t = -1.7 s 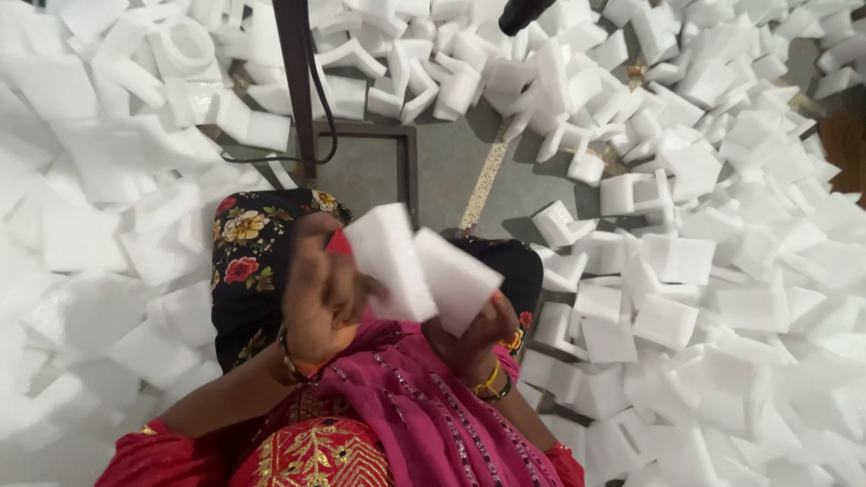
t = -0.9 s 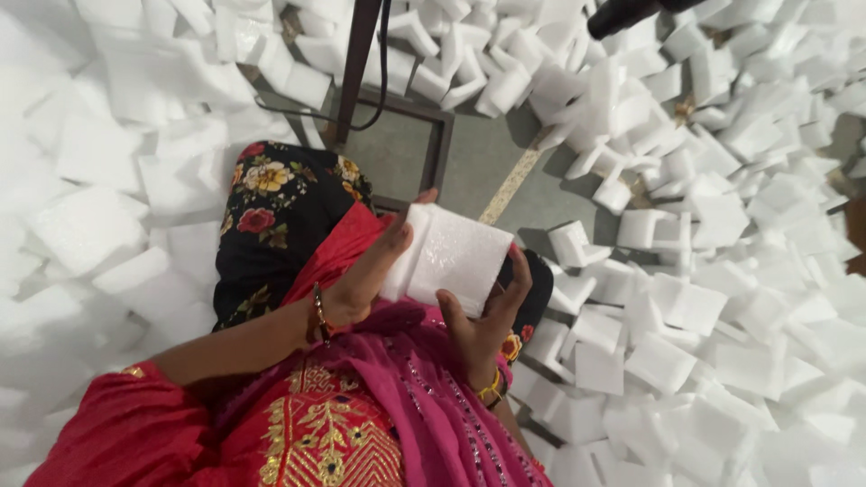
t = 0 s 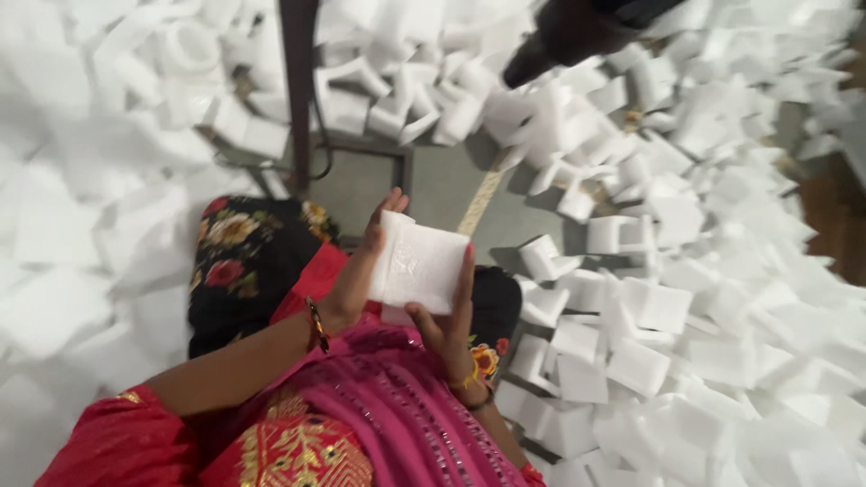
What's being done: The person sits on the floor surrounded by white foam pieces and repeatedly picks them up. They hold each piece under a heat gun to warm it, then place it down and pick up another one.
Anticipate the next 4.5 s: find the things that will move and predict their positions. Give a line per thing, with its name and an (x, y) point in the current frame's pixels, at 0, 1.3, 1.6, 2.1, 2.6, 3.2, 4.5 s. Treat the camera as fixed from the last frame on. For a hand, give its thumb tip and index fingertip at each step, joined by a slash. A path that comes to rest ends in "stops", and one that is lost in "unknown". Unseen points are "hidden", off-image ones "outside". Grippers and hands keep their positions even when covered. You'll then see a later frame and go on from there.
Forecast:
flat white foam square: (384, 257) (425, 287) (408, 290) (394, 280) (420, 230) (486, 92) (396, 264)
white foam corner piece: (428, 268) (457, 306) (453, 303) (437, 285) (460, 232) (518, 95) (430, 249)
left hand: (373, 224)/(394, 194) (423, 278)/(438, 239) (423, 349)/(415, 243) (404, 282)/(403, 230) (390, 200)/(423, 176) (467, 40)/(489, 43) (415, 289)/(381, 228)
right hand: (404, 304)/(472, 250) (423, 335)/(495, 291) (461, 337)/(492, 271) (412, 326)/(483, 275) (454, 251)/(493, 221) (509, 98)/(545, 59) (411, 303)/(457, 265)

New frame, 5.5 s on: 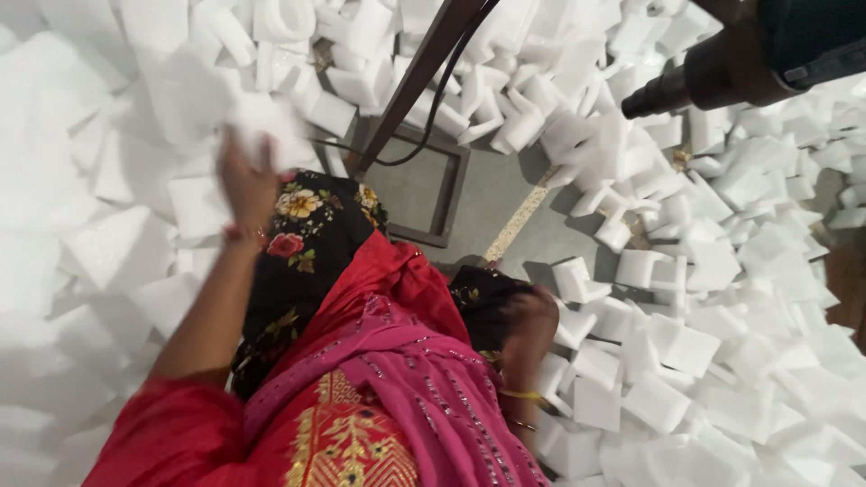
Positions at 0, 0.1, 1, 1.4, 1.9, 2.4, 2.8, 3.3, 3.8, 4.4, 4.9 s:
white foam corner piece: (267, 131) (381, 213) (490, 341) (446, 300) (444, 340) (522, 290) (520, 308) (500, 306) (494, 306) (586, 155) (597, 180)
flat white foam square: hidden hidden (217, 53) (402, 319) (452, 276) (484, 288) (445, 297) (454, 281) (457, 286) (558, 118) (564, 153)
left hand: (278, 154)/(266, 136) (342, 221)/(353, 200) (226, 84)/(231, 68) (417, 293)/(415, 255) (427, 296)/(438, 259) (436, 317)/(446, 293) (436, 261)/(464, 279) (455, 291)/(467, 235) (455, 288)/(471, 235) (554, 87)/(568, 82) (566, 108)/(590, 95)
right hand: (542, 301)/(543, 284) (456, 291)/(461, 270) (491, 354)/(489, 344) (456, 304)/(468, 286) (485, 316)/(474, 290) (483, 315)/(561, 298) (471, 340)/(497, 316) (476, 342)/(547, 303) (475, 343)/(537, 301) (600, 167)/(615, 133) (619, 192)/(640, 151)

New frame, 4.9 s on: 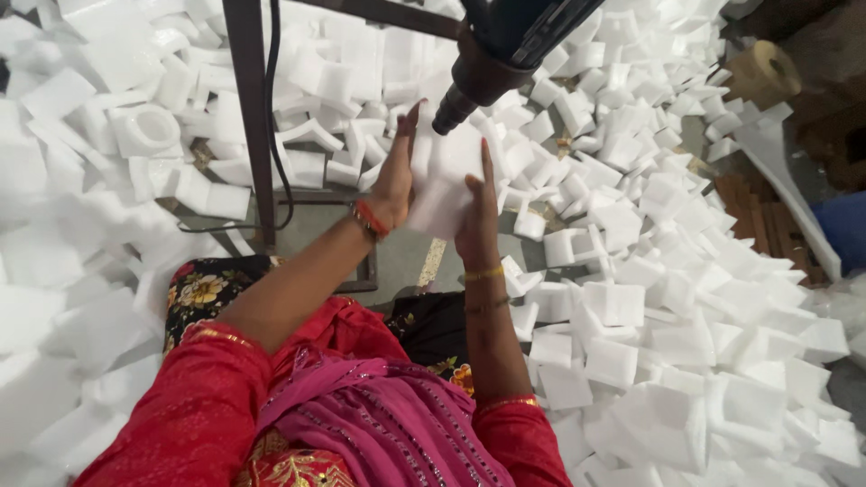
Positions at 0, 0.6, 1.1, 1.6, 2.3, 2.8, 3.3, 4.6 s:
white foam corner piece: (452, 176) (418, 327) (403, 316) (436, 245) (467, 134) (442, 292) (437, 355) hidden
flat white foam square: (421, 162) (377, 327) (359, 321) (398, 245) (429, 136) (400, 286) (392, 378) hidden
left hand: (401, 124)/(424, 107) (392, 362)/(380, 278) (375, 330)/(358, 265) (367, 210)/(413, 208) (408, 101)/(427, 106) (412, 319)/(405, 261) (433, 456)/(383, 351) (179, 216)/(153, 190)
right hand: (470, 180)/(479, 139) (418, 362)/(455, 290) (392, 363)/(446, 300) (438, 262)/(466, 221) (468, 147)/(497, 111) (430, 338)/(493, 307) (404, 431)/(395, 401) (458, 275)/(454, 244)

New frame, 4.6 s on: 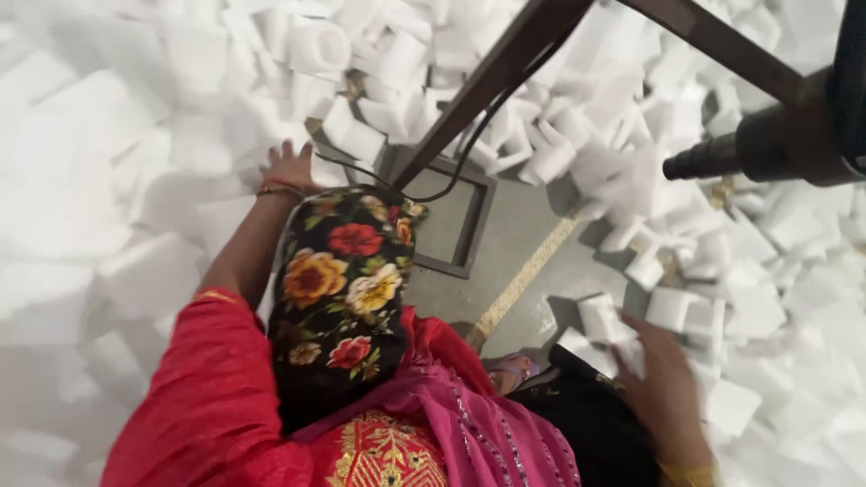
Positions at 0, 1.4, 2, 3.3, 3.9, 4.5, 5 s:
white foam corner piece: hidden (671, 320) (594, 315) (566, 336) (618, 321) (592, 324) (601, 255)
white foam side panel: hidden (540, 270) (460, 370) (368, 281) (544, 278) (537, 295) (571, 218)
left hand: (327, 179)/(313, 146) (525, 316)/(517, 286) (429, 362)/(445, 360) (389, 262)/(388, 253) (567, 252)/(580, 250) (541, 298)/(548, 247) (561, 185)/(597, 180)
right hand: (611, 359)/(620, 325) (668, 348)/(714, 313) (612, 331)/(626, 289) (561, 371)/(582, 317) (604, 344)/(675, 324) (560, 361)/(645, 319) (612, 278)/(632, 230)

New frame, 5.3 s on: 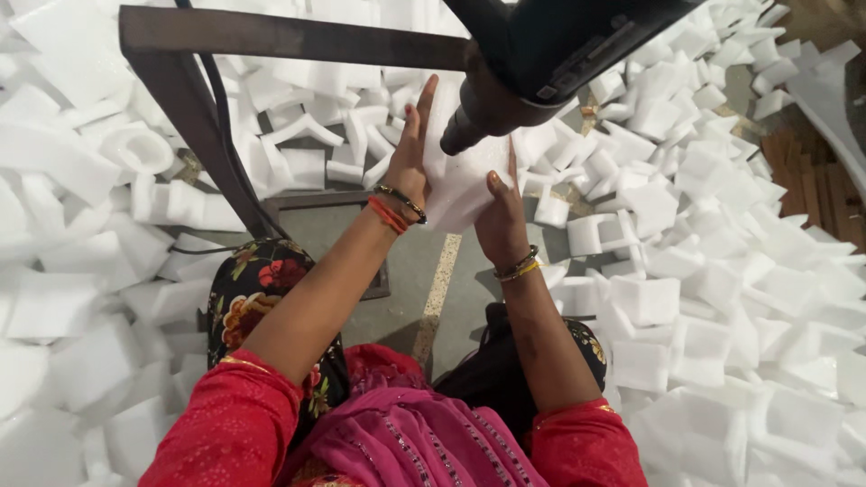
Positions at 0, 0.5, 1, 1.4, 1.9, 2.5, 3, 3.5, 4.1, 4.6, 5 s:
white foam corner piece: (471, 169) (460, 254) (454, 267) (455, 266) (452, 269) (442, 197) (477, 176) (447, 271) (458, 283) (461, 291) (444, 269)
white foam side panel: (436, 142) (411, 247) (407, 267) (397, 270) (399, 282) (400, 203) (436, 170) (394, 274) (407, 292) (416, 304) (405, 272)
left hand: (405, 111)/(435, 85) (395, 233)/(409, 187) (432, 304)/(395, 212) (425, 274)/(403, 206) (410, 273)/(403, 227) (371, 176)/(410, 160) (418, 141)/(422, 106) (428, 313)/(409, 251) (449, 351)/(438, 289) (462, 380)/(438, 280) (388, 254)/(405, 198)
right hand: (488, 180)/(496, 137) (447, 298)/(505, 224) (463, 307)/(494, 234) (438, 311)/(501, 229) (437, 295)/(497, 229) (434, 211)/(461, 170) (464, 182)/(479, 137) (447, 308)/(492, 261) (444, 348)/(455, 312) (436, 346)/(442, 319) (458, 283)/(487, 240)

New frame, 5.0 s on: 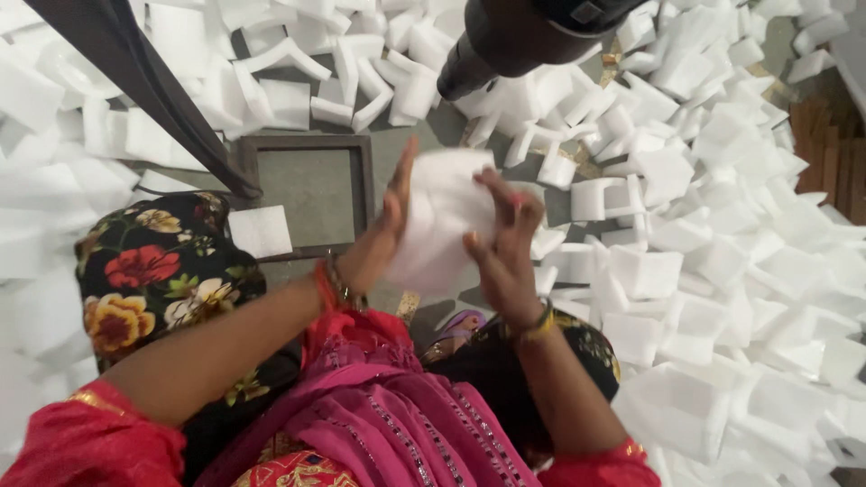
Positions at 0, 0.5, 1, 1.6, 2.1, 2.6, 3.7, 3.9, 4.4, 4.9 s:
white foam corner piece: (451, 216) (450, 152) (450, 215) (483, 228) (580, 169) hidden hidden hidden hidden hidden
white foam side panel: (407, 216) (411, 147) (401, 218) (419, 228) (533, 177) hidden hidden hidden hidden hidden
flat white foam square: hidden hidden hidden hidden hidden hidden (405, 239) (458, 219) (452, 238) hidden
left hand: (391, 193)/(412, 135) (418, 108)/(396, 53) (433, 259)/(411, 179) (458, 305)/(454, 197) (451, 266)/(447, 182) (95, 224)/(4, 197) (76, 266)/(29, 222) (65, 199)/(27, 159) (49, 77)/outside (367, 301)/(380, 194)
right hand: (464, 233)/(501, 187) (467, 147)/(507, 89) (448, 256)/(473, 243) (494, 271)/(553, 205) (633, 200)/(619, 180) (502, 225)/(503, 202) (449, 257)/(439, 251) (491, 248)/(481, 235) (480, 269)/(470, 255) (464, 221)/(452, 203)

